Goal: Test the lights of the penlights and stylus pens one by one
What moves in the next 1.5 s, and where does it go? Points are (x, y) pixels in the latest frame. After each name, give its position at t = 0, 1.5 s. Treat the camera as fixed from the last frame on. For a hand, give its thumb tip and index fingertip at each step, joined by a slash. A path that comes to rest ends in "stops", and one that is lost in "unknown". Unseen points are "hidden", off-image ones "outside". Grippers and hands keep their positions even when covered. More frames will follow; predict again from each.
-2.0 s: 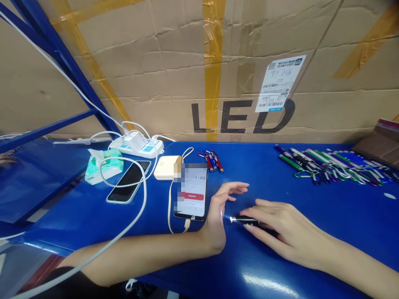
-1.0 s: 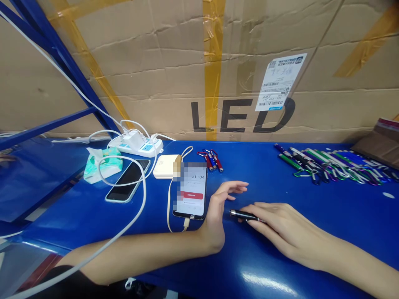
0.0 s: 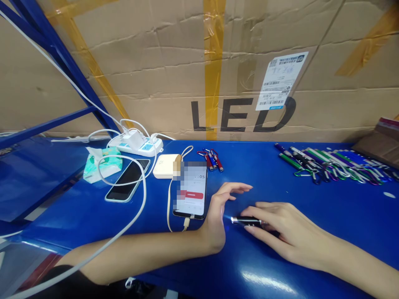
black penlight: (246, 221) (242, 213)
right hand: (247, 223)/(238, 223) (250, 216)/(241, 216)

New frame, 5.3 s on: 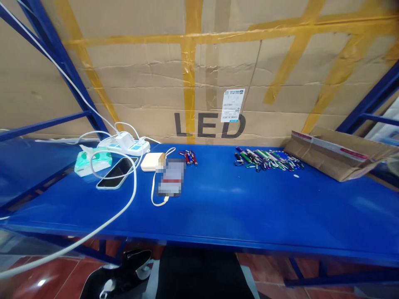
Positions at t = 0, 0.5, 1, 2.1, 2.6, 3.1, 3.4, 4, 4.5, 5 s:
red penlight: (194, 159) (194, 159) (194, 158) (228, 190) (218, 182) (216, 189) (215, 191) (217, 192) hidden hidden

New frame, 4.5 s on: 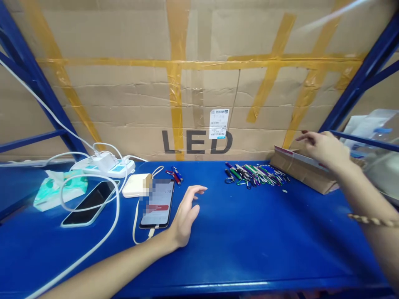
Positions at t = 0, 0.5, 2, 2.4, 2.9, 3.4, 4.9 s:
blue penlight: (179, 175) (179, 175) (210, 194) (205, 203) (206, 204) (206, 205) (205, 209)
left hand: (198, 201)/(207, 191) (205, 215)/(214, 213) (202, 200)/(206, 214) (195, 193)/(199, 204) (200, 195)/(198, 215) (197, 194)/(192, 212) (190, 197)/(198, 200)
right hand: (300, 141)/(293, 140) (207, 167)/(200, 162) (201, 203)/(198, 195) (202, 197)/(204, 215) (198, 203)/(193, 205) (197, 207)/(192, 202) (201, 210)/(200, 216)

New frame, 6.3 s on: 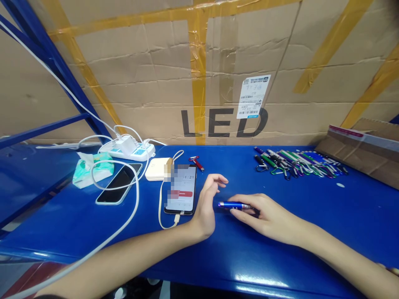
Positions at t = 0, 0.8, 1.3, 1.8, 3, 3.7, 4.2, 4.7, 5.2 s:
blue penlight: (231, 205) (232, 206) (230, 211) (229, 209) (230, 204) (233, 210) (232, 212) (230, 210) (235, 187)
left hand: (213, 181)/(227, 183) (215, 182)/(228, 184) (215, 182)/(228, 185) (214, 182)/(228, 185) (215, 182)/(228, 185) (215, 182)/(229, 185) (215, 182)/(229, 185) (216, 182)/(228, 185) (212, 179)/(217, 176)
right hand: (230, 211)/(224, 209) (231, 211)/(224, 209) (231, 214)/(219, 211) (231, 214)/(219, 207) (233, 208)/(220, 203) (231, 216)/(221, 212) (231, 217)/(220, 214) (232, 214)/(218, 209) (243, 189)/(237, 191)

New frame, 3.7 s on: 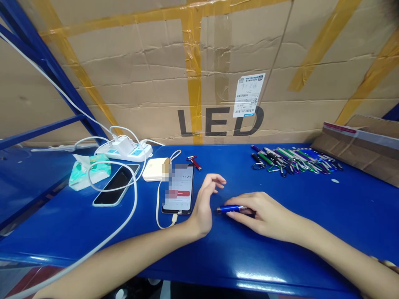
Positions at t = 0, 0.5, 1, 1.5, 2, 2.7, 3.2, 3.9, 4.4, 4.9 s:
blue penlight: (230, 208) (228, 210) (226, 208) (232, 185) hidden hidden hidden hidden hidden hidden
red penlight: (196, 164) (196, 164) (196, 164) (196, 164) (196, 164) (192, 167) (215, 172) (235, 194) (233, 189) (226, 191)
left hand: (212, 181)/(225, 184) (212, 181)/(225, 184) (212, 181)/(225, 184) (208, 178)/(213, 175) (213, 181)/(223, 183) (241, 217)/(247, 224) (238, 211)/(242, 216) (229, 183)/(229, 196) (215, 174)/(217, 193) (200, 175)/(210, 175)
right hand: (228, 214)/(218, 210) (228, 215)/(217, 213) (229, 212)/(215, 208) (240, 187)/(234, 189) (256, 169)/(254, 163) (199, 169)/(202, 164) (223, 171)/(225, 171) (222, 193)/(215, 183) (225, 190)/(213, 180) (224, 190)/(213, 185)

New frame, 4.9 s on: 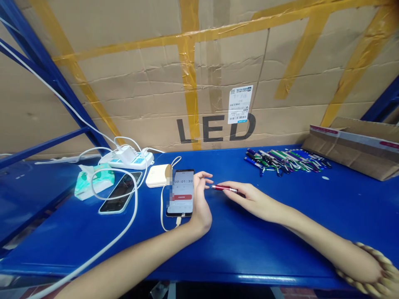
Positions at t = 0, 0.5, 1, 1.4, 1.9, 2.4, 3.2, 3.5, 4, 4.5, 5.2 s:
red penlight: (224, 189) (224, 196) (226, 200) (225, 199) (226, 202) (225, 200) (225, 201) (226, 204) (227, 203) (227, 200) (240, 192)
left hand: (201, 178)/(210, 177) (200, 180)/(215, 177) (207, 181)/(218, 179) (206, 180)/(216, 180) (206, 181)/(217, 180) (206, 181)/(216, 181) (206, 182)/(218, 182) (207, 183)/(220, 183) (208, 183)/(220, 183) (205, 181)/(224, 171) (204, 179)/(220, 170)
right hand: (223, 191)/(214, 187) (223, 200)/(214, 198) (223, 202)/(215, 202) (224, 200)/(215, 201) (223, 207)/(215, 205) (224, 203)/(214, 204) (222, 206)/(215, 204) (223, 208)/(216, 209) (224, 208)/(215, 206) (226, 202)/(217, 202) (236, 193)/(227, 195)

